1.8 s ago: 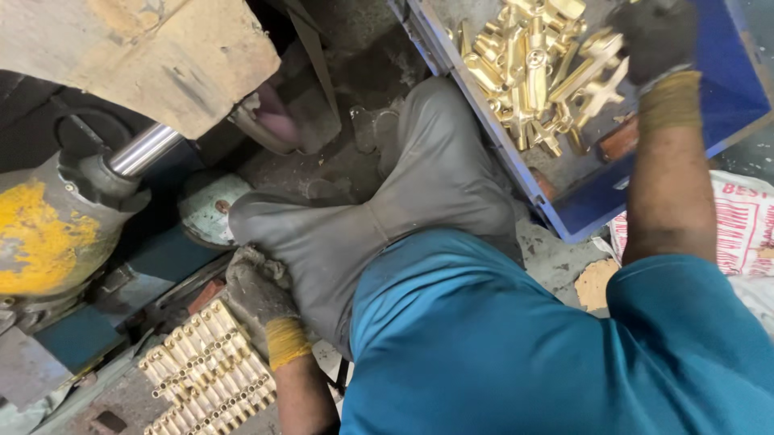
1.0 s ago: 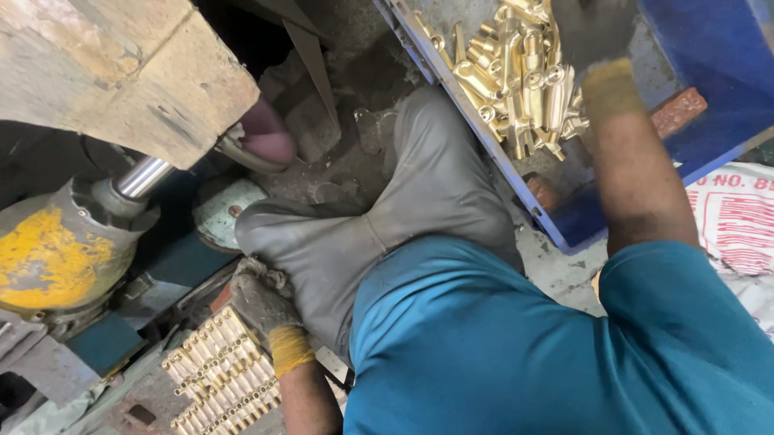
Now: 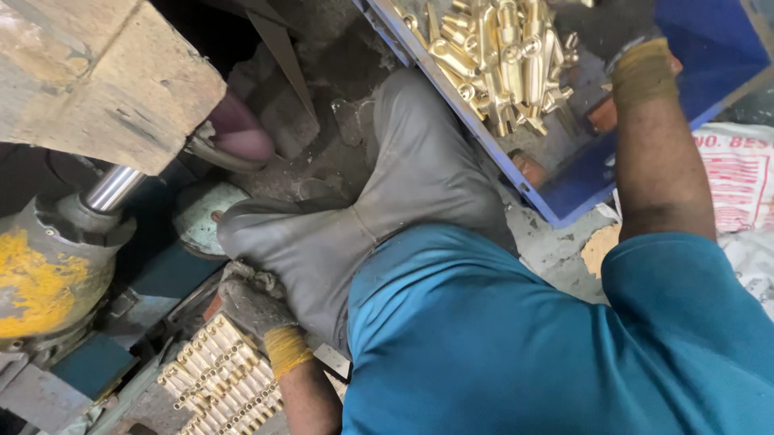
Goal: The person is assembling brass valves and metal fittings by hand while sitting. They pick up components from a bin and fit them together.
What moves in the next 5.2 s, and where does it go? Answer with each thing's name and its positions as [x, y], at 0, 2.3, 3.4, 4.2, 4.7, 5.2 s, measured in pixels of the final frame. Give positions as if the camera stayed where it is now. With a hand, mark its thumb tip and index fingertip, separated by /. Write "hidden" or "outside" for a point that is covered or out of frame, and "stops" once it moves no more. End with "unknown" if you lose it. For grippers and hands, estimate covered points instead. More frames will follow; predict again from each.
cross-shaped brass valve body: hidden [304, 173] [297, 164] [282, 225] [291, 177] [283, 157]
left hand: [256, 268]/[254, 272] [269, 175]/[260, 162] [258, 149]/[266, 146] [300, 215]/[243, 200] [299, 206]/[257, 176] [286, 163]/[264, 143]

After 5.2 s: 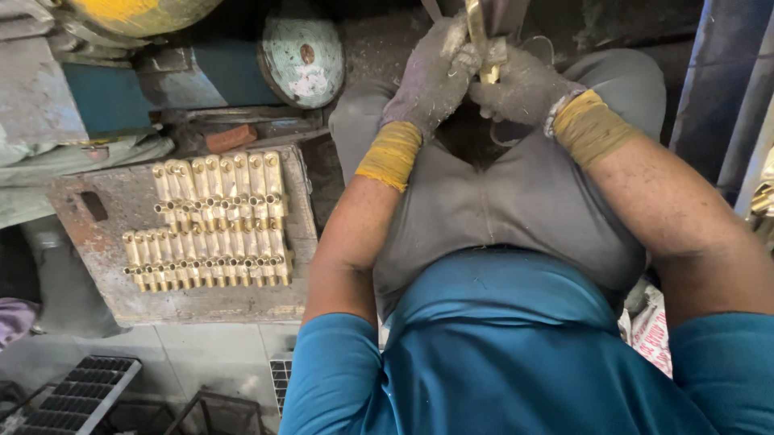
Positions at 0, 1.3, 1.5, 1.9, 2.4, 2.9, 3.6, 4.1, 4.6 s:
cross-shaped brass valve body: [483, 42] [490, 46] [489, 47] [487, 41] [493, 45] [492, 49] [479, 66] [511, 130] [505, 47]
left hand: [475, 51]/[475, 8] [475, 27]/[479, 31] [469, 36]/[473, 48] [456, 69]/[459, 57] [474, 33]/[475, 33] [458, 78]/[461, 53] [463, 53]/[463, 60] [462, 167]/[465, 119] [512, 97]/[483, 57]
right hand: [468, 91]/[463, 81] [470, 86]/[474, 87] [472, 92]/[478, 100] [479, 70]/[486, 89] [464, 79]/[478, 89] [483, 96]/[479, 95] [486, 108]/[482, 116] [564, 116]/[556, 93] [523, 42]/[528, 35]

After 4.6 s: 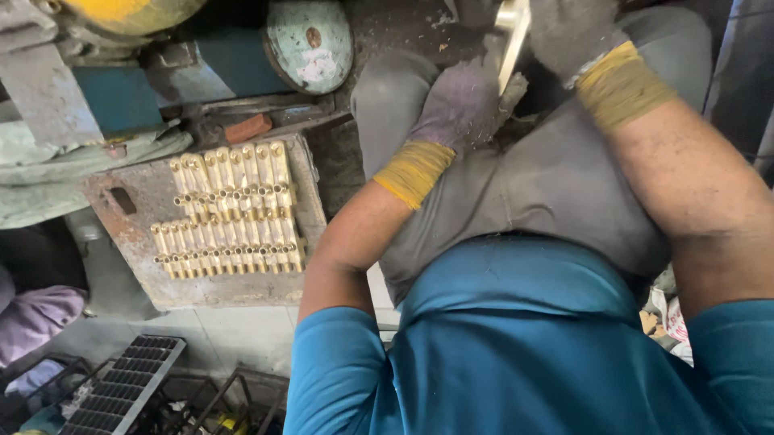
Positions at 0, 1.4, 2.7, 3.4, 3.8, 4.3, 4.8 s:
cross-shaped brass valve body: [515, 27] [505, 24] [494, 64] [482, 19] [492, 26] stops
left hand: [521, 83]/[490, 40] [512, 64]/[511, 31] [483, 93]/[485, 62] [478, 17]/[479, 16] [479, 42]/[482, 26] [478, 19]/[483, 11] [487, 26]/[493, 19]
right hand: [538, 18]/[543, 10] [510, 14]/[515, 20] [494, 119]/[496, 104] [471, 84]/[476, 87] [489, 74]/[487, 73] [479, 78]/[482, 63] [474, 67]/[478, 76]

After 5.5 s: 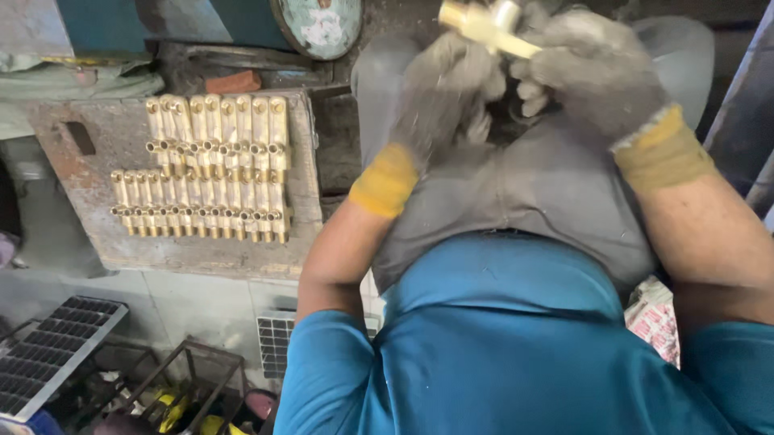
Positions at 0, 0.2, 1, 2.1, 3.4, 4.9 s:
cross-shaped brass valve body: [490, 28] [528, 103] [545, 25] [535, 25] [578, 21] [533, 30]
left hand: [482, 49]/[484, 67] [440, 123]/[423, 96] [561, 63]/[551, 30] [577, 38]/[559, 66] [571, 18]/[554, 62] [547, 62]/[539, 46]
right hand: [540, 64]/[530, 59] [571, 125]/[574, 118] unknown

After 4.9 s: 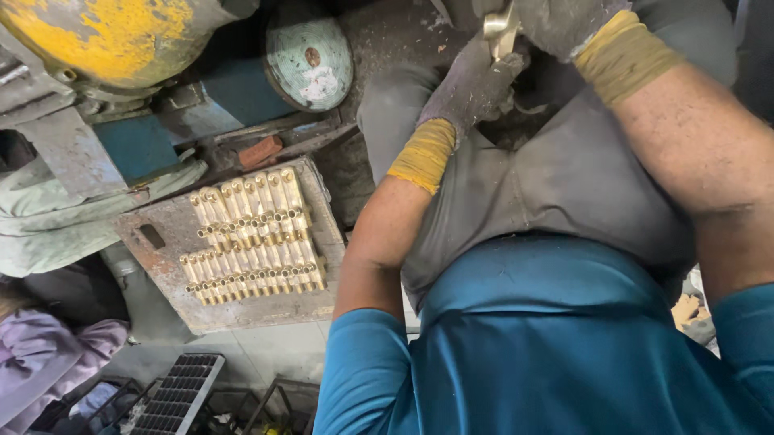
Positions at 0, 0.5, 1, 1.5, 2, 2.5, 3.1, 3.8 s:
cross-shaped brass valve body: [501, 28] [510, 22] [523, 14] [588, 130] [557, 139] [516, 50] [511, 35] [509, 30]
left hand: [519, 58]/[510, 42] [521, 46]/[525, 62] [495, 20]/[505, 58] [412, 177]/[371, 143] [473, 127]/[497, 109] [454, 51]/[471, 43] [462, 30]/[475, 52] [465, 25]/[478, 46]
right hand: [503, 19]/[513, 13] [512, 24]/[521, 24] [531, 12]/[532, 11] [644, 106]/[689, 82] [588, 166]/[616, 121] [529, 66]/[540, 42] [540, 38]/[551, 34] [540, 33]/[548, 40]

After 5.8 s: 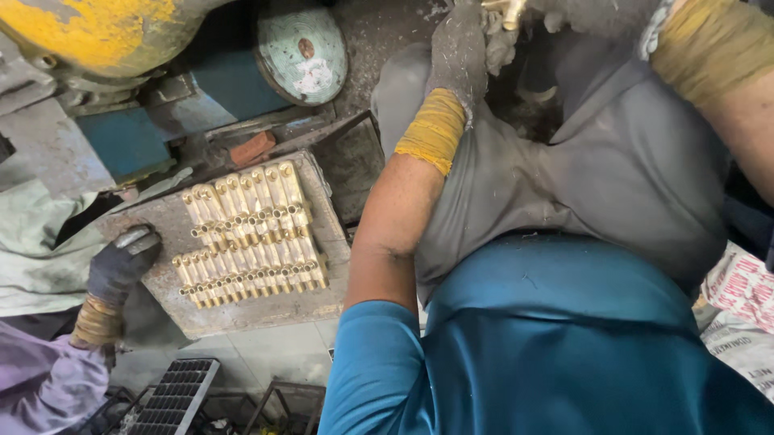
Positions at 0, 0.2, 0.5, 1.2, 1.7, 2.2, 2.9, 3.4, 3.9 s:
cross-shaped brass valve body: [510, 8] [527, 11] [517, 116] [557, 179] [484, 129] [474, 26] [474, 26] [476, 26] [482, 21]
left hand: outside/[502, 20] [479, 4]/[489, 36] [472, 65]/[474, 70] [518, 103]/[520, 47] [418, 156]/[427, 107] [413, 14]/[427, 7] [438, 14]/[447, 49] [449, 11]/[451, 42] [449, 21]/[453, 30]
right hand: [563, 20]/[562, 5] [546, 35]/[544, 16] [535, 208]/[531, 191] [580, 215]/[564, 153] [504, 142]/[525, 69] [524, 5]/[513, 13] outside/[494, 23] outside/[506, 18] outside/[510, 16]

